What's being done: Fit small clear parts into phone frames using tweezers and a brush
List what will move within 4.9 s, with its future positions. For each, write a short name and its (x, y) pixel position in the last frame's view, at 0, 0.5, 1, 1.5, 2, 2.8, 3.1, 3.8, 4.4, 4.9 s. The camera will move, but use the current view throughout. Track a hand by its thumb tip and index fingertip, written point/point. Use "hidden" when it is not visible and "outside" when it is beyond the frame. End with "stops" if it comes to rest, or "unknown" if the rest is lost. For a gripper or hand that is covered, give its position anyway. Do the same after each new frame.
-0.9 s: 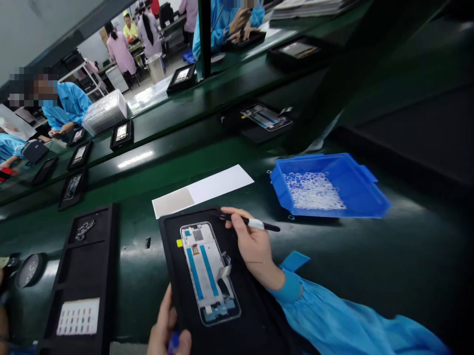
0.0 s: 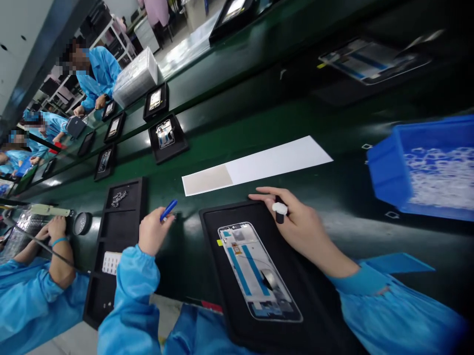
blue pen-shaped brush tool: (168, 210) (170, 219) (166, 232) (225, 256) (213, 244) (190, 239) (193, 231) (202, 235) (194, 234) (218, 224)
black tweezers with white wrap: (279, 209) (279, 209) (272, 230) (279, 243) (279, 240) (273, 232) (278, 227) (281, 228) outside (268, 228)
small black component: (176, 219) (174, 225) (173, 231) (234, 230) (236, 229) (238, 233) (237, 220) (247, 224) (244, 232) (248, 224)
left hand: (171, 218)/(171, 215) (174, 222)/(174, 220) (183, 226)/(184, 226) (227, 232)/(235, 231) (223, 233)/(237, 232) (205, 225)/(216, 243) (214, 225)/(210, 224) (224, 228)/(219, 229) (216, 232)/(204, 226) (236, 225)/(230, 217)
right hand: (263, 198)/(255, 192) (261, 199)/(255, 193) (243, 220)/(243, 206) (240, 232)/(241, 219) (243, 231)/(246, 220) (240, 232)/(239, 221) (244, 224)/(248, 210) (253, 222)/(256, 212) outside (263, 223)/(247, 221)

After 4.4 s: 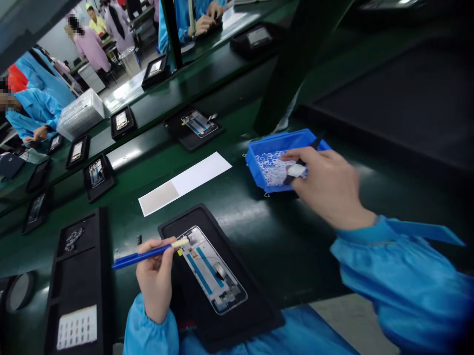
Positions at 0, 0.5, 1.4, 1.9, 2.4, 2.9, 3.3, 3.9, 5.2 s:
blue pen-shaped brush tool: (150, 254) (172, 237) (180, 228) (147, 237) (205, 253) (183, 204) (186, 206) (183, 205) (189, 222)
black tweezers with white wrap: (299, 168) (208, 229) (209, 230) (210, 230) (233, 200) (211, 175) (194, 175) (213, 178) (217, 218)
small black component: (190, 239) (195, 230) (196, 227) hidden hidden hidden hidden hidden hidden
left hand: (168, 246)/(159, 243) (185, 234)/(180, 228) (189, 229)/(187, 227) (164, 232)/(169, 233) (185, 247)/(192, 237) (173, 204)/(179, 192) (177, 209)/(181, 196) (175, 208)/(179, 196) (190, 229)/(189, 235)
right hand: (287, 165)/(280, 162) (205, 226)/(194, 228) (212, 228)/(195, 227) (206, 226)/(196, 228) (218, 194)/(210, 194) (193, 175)/(198, 180) (183, 179)/(188, 181) (198, 174)/(207, 181) (200, 222)/(207, 228)

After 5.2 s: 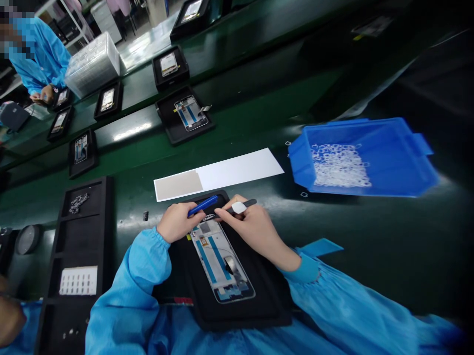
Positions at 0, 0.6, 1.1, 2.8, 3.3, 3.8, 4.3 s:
blue pen-shaped brush tool: (202, 206) (203, 206) (203, 206) (174, 271) (112, 250) (79, 150) (160, 149)
black tweezers with white wrap: (238, 207) (237, 207) (237, 207) (254, 210) (280, 200) (243, 201) (246, 195)
black tray with phone frame: (221, 259) (221, 259) (221, 259) (225, 264) (161, 212) (96, 138) (72, 151)
black tray with phone frame: (189, 113) (189, 113) (189, 113) (189, 113) (189, 113) (189, 113) (156, 120)
left hand: (202, 213)/(199, 219) (202, 214)/(200, 218) (202, 215)/(200, 218) (182, 271)/(175, 249) (138, 241)/(123, 221) (96, 155)/(91, 153) (151, 155)/(152, 151)
right hand: (217, 208)/(223, 215) (216, 207)/(223, 216) (217, 207)/(223, 216) (233, 203)/(234, 208) (257, 191)/(243, 186) (228, 195)/(215, 189) (235, 188)/(224, 177)

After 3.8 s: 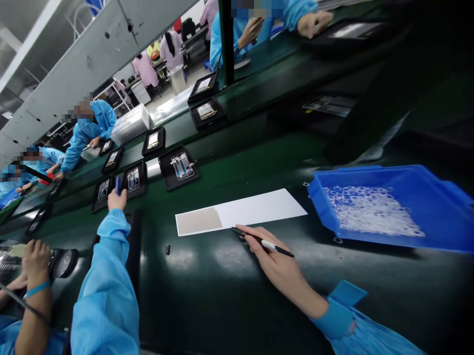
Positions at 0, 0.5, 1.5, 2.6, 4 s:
blue pen-shaped brush tool: (118, 186) (182, 187) (158, 256) (181, 300) (169, 294)
black tweezers with white wrap: (263, 243) (267, 237) (256, 261) (225, 268) (234, 271)
black tray with phone frame: (133, 179) (122, 189) stops
black tray with phone frame: (181, 167) (179, 171) (255, 320) (251, 311) (251, 311)
small black component: (168, 249) (168, 249) hidden (193, 266) (210, 277)
left hand: (130, 190)/(127, 188) (175, 192)/(176, 189) (164, 258)/(163, 256) (189, 273)/(191, 276) (169, 284)/(196, 293)
right hand: (247, 235)/(234, 228) (253, 229)/(243, 217) (240, 254)/(231, 244) (204, 273)/(200, 255) (209, 278)/(205, 255)

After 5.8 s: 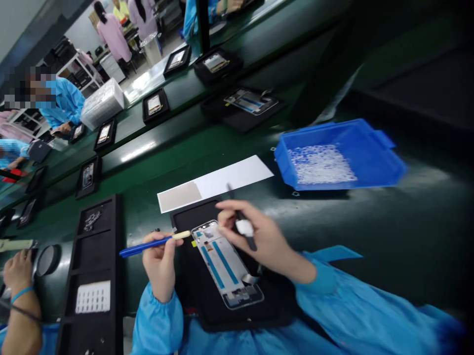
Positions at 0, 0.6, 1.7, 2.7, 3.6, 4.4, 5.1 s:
blue pen-shaped brush tool: (155, 244) (171, 233) (195, 224) (216, 246) (202, 200) (202, 199) (200, 213)
black tweezers with white wrap: (243, 224) (250, 205) (225, 223) (225, 223) (215, 169) (212, 170) (236, 213)
small black component: (192, 233) (201, 225) (213, 218) hidden hidden hidden hidden
left hand: (169, 237)/(160, 239) (185, 228)/(176, 223) (205, 221)/(204, 220) (197, 235)/(207, 226) (199, 201)/(199, 192) (200, 202)/(199, 192) (203, 219)/(202, 225)
right hand: (223, 220)/(219, 203) (251, 200)/(229, 190) (228, 220)/(206, 213) (227, 221)/(205, 215) (202, 172)/(203, 177) (200, 175)/(206, 177) (215, 214)/(224, 221)

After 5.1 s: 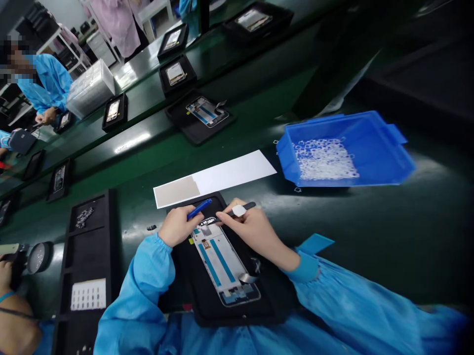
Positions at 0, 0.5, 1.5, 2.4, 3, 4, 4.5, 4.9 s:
blue pen-shaped brush tool: (199, 209) (201, 211) (204, 211) (210, 212) (183, 295) (134, 165) (174, 154) (195, 336)
black tweezers with white wrap: (237, 210) (237, 210) (237, 210) (234, 220) (256, 211) (246, 192) (252, 184) (288, 175)
black tray with phone frame: (224, 262) (224, 262) (224, 262) (224, 262) (223, 263) (123, 145) (120, 148) (120, 148)
black tray with phone frame: (205, 112) (205, 112) (205, 112) (205, 112) (205, 112) (205, 112) (188, 118) (256, 254)
left hand: (202, 216)/(200, 222) (203, 218)/(200, 223) (204, 220)/(202, 222) (205, 220)/(201, 220) (185, 289)/(179, 266) (141, 169)/(137, 161) (169, 162)/(170, 158) (191, 301)/(197, 294)
right hand: (216, 212)/(224, 218) (216, 211)/(222, 220) (216, 212)/(224, 221) (215, 219)/(223, 226) (235, 204)/(234, 205) (232, 187)/(222, 185) (236, 179)/(229, 177) (277, 166)/(262, 160)

